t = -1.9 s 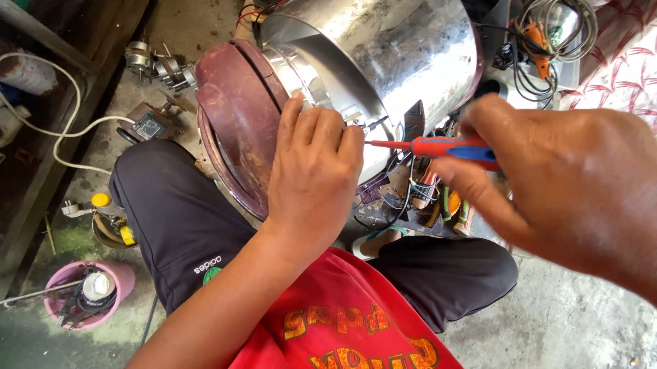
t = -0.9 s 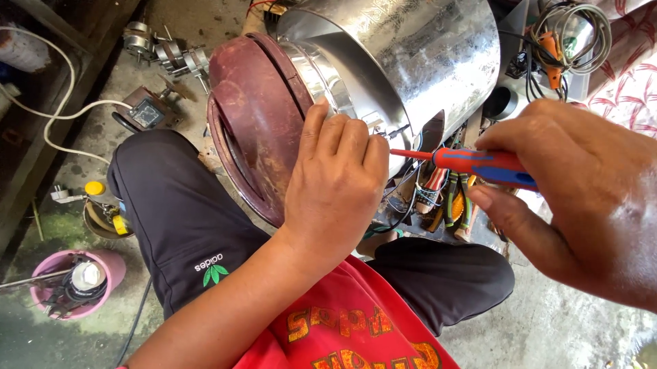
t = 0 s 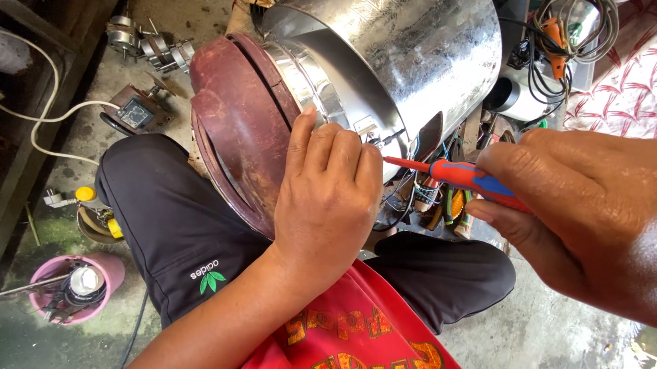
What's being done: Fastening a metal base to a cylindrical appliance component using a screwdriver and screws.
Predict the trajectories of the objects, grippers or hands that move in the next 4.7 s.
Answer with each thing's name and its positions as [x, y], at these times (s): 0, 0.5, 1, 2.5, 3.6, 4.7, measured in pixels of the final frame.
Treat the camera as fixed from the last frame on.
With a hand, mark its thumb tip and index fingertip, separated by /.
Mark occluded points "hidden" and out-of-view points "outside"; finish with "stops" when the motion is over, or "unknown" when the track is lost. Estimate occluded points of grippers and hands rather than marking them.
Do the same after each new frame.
red and blue screwdriver: [462, 174] [466, 179] [463, 173] [482, 143] [467, 136] [465, 145]
right hand: [483, 209]/[485, 171] [484, 201]/[496, 173] [483, 207]/[485, 166] [497, 169]/[504, 135] [481, 131]/[520, 141] [482, 174]/[495, 150]

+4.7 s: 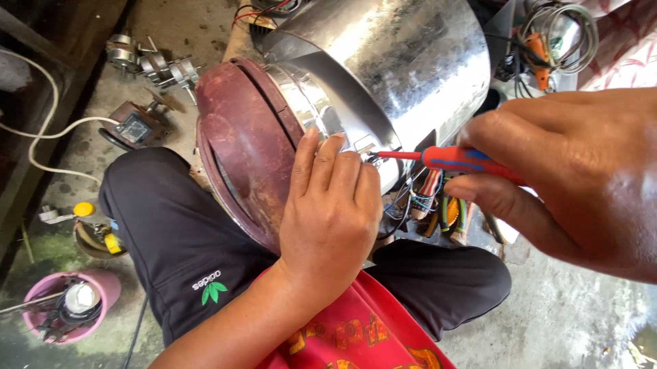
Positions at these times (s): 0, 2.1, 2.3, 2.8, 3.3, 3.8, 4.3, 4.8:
red and blue screwdriver: [457, 160] [468, 165] [485, 181] [485, 202] [484, 202] [465, 198] [453, 192] [448, 192]
rice cooker inner body with maroon lid: [281, 146] [299, 150] [299, 156] [301, 162] [305, 163] [301, 159] [300, 150] [300, 147]
right hand: [473, 187]/[484, 165] [480, 200]/[480, 177] [489, 210]/[495, 178] [497, 233]/[500, 200] [490, 228]/[491, 198] [487, 227]/[475, 197] [481, 223]/[472, 191] [472, 225]/[470, 198]

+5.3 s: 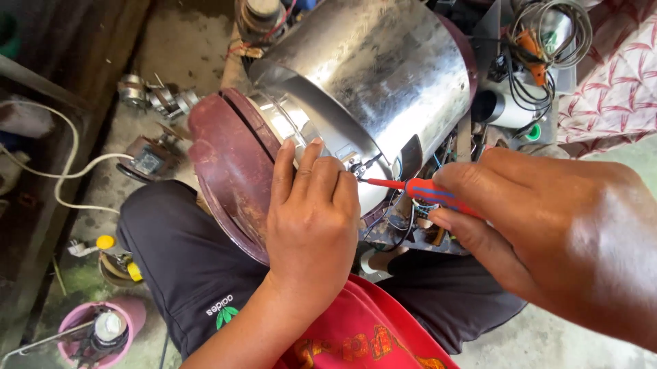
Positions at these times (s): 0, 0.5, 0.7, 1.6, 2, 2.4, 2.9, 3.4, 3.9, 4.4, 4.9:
red and blue screwdriver: [431, 192] [548, 184] [513, 195] [507, 207] [503, 217] stops
rice cooker inner body with maroon lid: [272, 169] [291, 179] [316, 192] [330, 203] [306, 203] [282, 194] [278, 188] [284, 201] [301, 209] [314, 211] [309, 206]
shiny steel cylindrical shell: [378, 80] [378, 80] [378, 80] [378, 80] [381, 77] [370, 70] [370, 66] [371, 75] [374, 74] [383, 66] [385, 65]
left hand: [342, 183]/[344, 183] [348, 186]/[353, 190] [356, 189]/[364, 161] [357, 192]/[366, 180] [348, 199]/[352, 197] [338, 194]/[340, 197] [344, 192]/[344, 201] [346, 195]/[344, 204] [333, 215]/[315, 183] [304, 225]/[249, 172] [330, 220]/[284, 167]
right hand: [451, 217]/[447, 197] [554, 204]/[561, 181] [510, 205]/[521, 190] [493, 195]/[502, 186] [403, 175]/[392, 177] [375, 161]/[375, 165] [376, 171]/[371, 176] [368, 175]/[368, 175] [379, 181]/[375, 172] [385, 175]/[383, 168] [384, 183]/[383, 175]

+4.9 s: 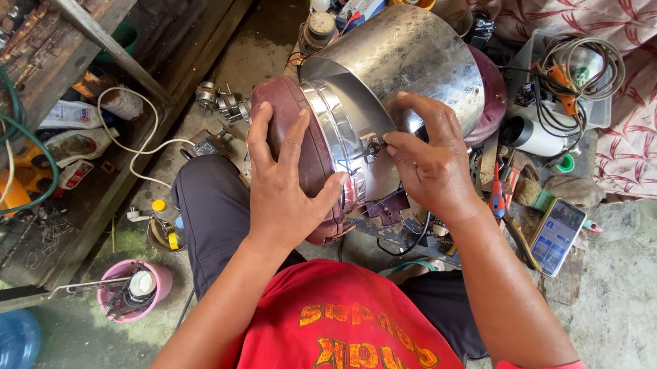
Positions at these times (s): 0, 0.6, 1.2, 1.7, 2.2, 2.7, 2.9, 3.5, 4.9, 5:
rice cooker inner body with maroon lid: [323, 157] [330, 152] [316, 141] [317, 133] [323, 127] [328, 123] [326, 123] [315, 125] stops
shiny steel cylindrical shell: [406, 74] [401, 84] [414, 91] [413, 91] [408, 96] [407, 99] [408, 98] [431, 95] [392, 91] [392, 91]
left hand: [339, 177]/[307, 116] [335, 155]/[306, 98] [292, 118]/[264, 77] [301, 105]/[275, 62] [316, 89]/[290, 47] [325, 75]/[299, 38] [323, 75]/[298, 39] [296, 86]/[272, 48] [304, 86]/[278, 48] [304, 83]/[278, 49]
right hand: [389, 151]/[387, 141] [478, 113]/[470, 105] [486, 121]/[476, 124] [482, 128]/[472, 127] [473, 133]/[463, 135] [470, 132]/[461, 133] [469, 132]/[461, 134] [489, 131]/[478, 122] [344, 172]/[339, 163] [341, 175]/[340, 167]

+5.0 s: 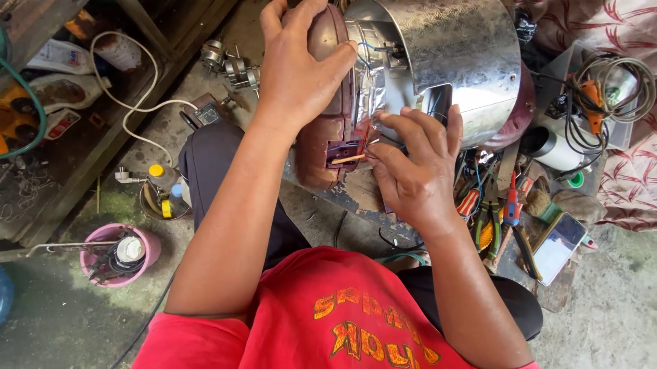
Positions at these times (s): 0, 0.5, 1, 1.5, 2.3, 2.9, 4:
right hand: [372, 157]/[373, 149] [372, 162]/[371, 157] [366, 154]/[366, 153] [364, 154]/[366, 154] [364, 158]/[368, 153] [361, 161]/[365, 161] [367, 163]/[366, 161]

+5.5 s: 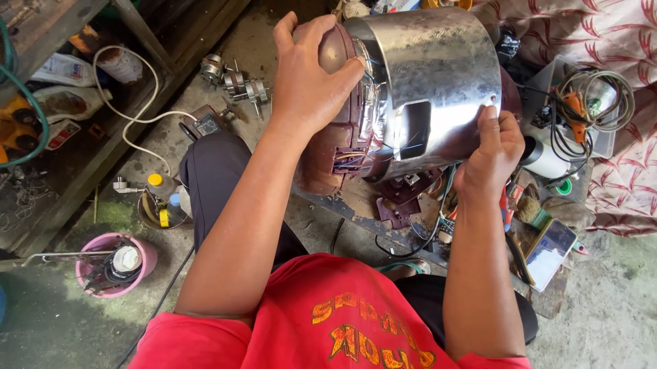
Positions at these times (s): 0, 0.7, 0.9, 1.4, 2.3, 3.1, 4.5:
rice cooker inner body with maroon lid: [351, 108] [330, 105] [338, 106] [339, 111] [345, 120] [336, 122] [321, 109]
shiny steel cylindrical shell: [431, 92] [408, 93] [422, 94] [427, 93] [420, 101] [413, 96] [400, 98]
left hand: [358, 64]/[331, 23] [333, 49]/[310, 16] [332, 54]/[309, 20] [340, 63]/[337, 29] [358, 100]/[355, 65] [340, 70]/[345, 38] [322, 29]/[338, 23]
right hand: [494, 111]/[482, 118] [468, 119]/[457, 128] [484, 117]/[473, 124] [486, 120]/[477, 125] [480, 125]/[469, 135] [473, 119]/[466, 126] [458, 116]/[448, 127]

